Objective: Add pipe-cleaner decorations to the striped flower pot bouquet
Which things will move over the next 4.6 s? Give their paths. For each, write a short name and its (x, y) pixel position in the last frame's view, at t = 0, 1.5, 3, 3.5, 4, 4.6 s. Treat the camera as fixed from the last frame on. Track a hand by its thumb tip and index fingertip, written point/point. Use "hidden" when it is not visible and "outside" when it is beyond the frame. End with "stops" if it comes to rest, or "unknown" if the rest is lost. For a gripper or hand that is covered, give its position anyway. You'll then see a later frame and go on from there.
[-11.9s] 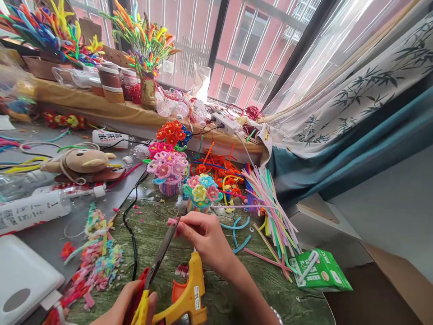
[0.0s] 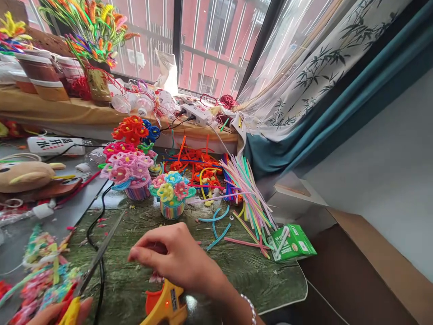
short pink pipe cleaner: hidden hidden hidden (184, 266) (202, 254) (204, 255)
right hand: (129, 253)/(130, 266) (222, 188)/(222, 191) (204, 251)/(198, 254) (202, 254)/(198, 260) (214, 248)/(213, 255) (210, 252)/(208, 257)

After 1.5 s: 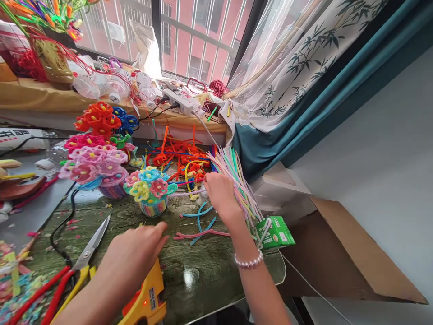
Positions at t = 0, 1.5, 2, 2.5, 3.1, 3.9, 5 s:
short pink pipe cleaner: hidden hidden (165, 266) (182, 254) (185, 254) stops
left hand: (167, 234)/(164, 236) (147, 276)/(144, 269) (152, 273)/(149, 267) (176, 254)/(175, 259) (176, 248)/(176, 260) (171, 251)/(175, 260) (173, 253)/(176, 256)
right hand: (206, 184)/(207, 186) (186, 249)/(179, 253) (183, 253)/(178, 260) (195, 247)/(194, 253) (191, 251)/(189, 256) (188, 256)/(185, 262) (194, 250)/(190, 256)

